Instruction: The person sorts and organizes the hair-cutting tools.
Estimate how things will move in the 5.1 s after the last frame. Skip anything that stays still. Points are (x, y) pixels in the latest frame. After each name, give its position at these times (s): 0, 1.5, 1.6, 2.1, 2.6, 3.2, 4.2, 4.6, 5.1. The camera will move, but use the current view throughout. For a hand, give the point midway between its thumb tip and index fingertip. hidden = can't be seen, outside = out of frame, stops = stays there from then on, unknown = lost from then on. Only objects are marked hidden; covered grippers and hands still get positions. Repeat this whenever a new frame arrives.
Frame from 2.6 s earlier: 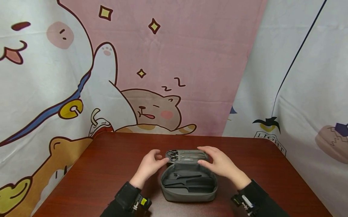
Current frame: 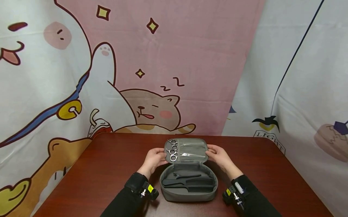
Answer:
left hand: (168, 154) (165, 150) (166, 152) (166, 159) (166, 163) (166, 166) (169, 178) (169, 181) (170, 181)
right hand: (208, 149) (209, 149) (209, 150) (210, 160) (210, 167) (210, 169) (201, 161) (199, 161) unknown

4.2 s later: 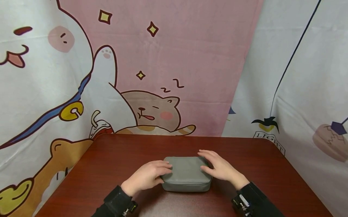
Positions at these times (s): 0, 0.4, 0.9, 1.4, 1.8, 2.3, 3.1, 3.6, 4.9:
gray zippered tool case: (186, 174) (186, 174) (187, 174) (186, 173) (186, 173) (183, 170) (179, 171) stops
left hand: (169, 178) (169, 181) (170, 181) (169, 178) (168, 175) (166, 163) (163, 155) (171, 154) (183, 171)

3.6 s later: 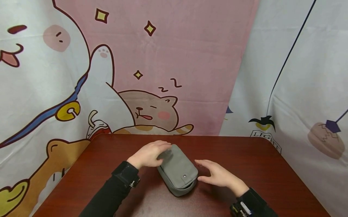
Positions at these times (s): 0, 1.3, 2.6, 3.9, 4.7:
left hand: (169, 154) (181, 170) unknown
right hand: (198, 170) (200, 169) (198, 173) (202, 163) (206, 169)

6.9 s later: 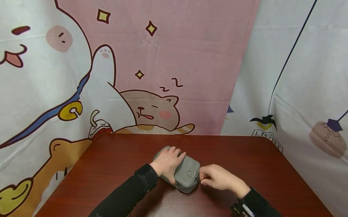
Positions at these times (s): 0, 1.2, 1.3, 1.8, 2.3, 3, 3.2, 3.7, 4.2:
left hand: (183, 169) (181, 166) (181, 165) (182, 162) (183, 162) (173, 164) (171, 164) stops
right hand: (204, 183) (202, 181) (203, 179) (206, 170) (207, 167) (206, 167) (206, 167) (205, 169) (205, 170)

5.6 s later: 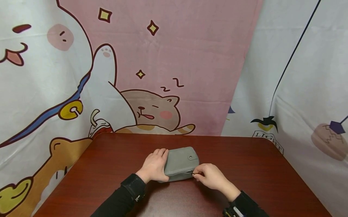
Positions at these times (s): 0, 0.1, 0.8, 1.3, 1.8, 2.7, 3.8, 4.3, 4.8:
gray zippered tool case: (177, 165) (176, 165) (177, 165) (177, 165) (176, 165) (177, 164) (177, 165) (179, 165) (185, 163)
right hand: (195, 177) (193, 178) (178, 181) (176, 182) (181, 179) (181, 162) (179, 165) (180, 164) (187, 161)

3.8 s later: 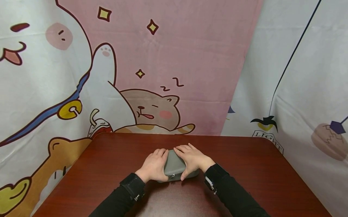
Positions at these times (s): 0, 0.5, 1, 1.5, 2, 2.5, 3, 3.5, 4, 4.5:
gray zippered tool case: (177, 165) (178, 165) (185, 162) (188, 161) stops
left hand: (170, 164) (171, 164) (173, 162) (173, 162) (178, 168) (180, 172) (181, 173) (181, 172) (179, 173) (178, 171)
right hand: (179, 164) (180, 164) (187, 161) (190, 159) stops

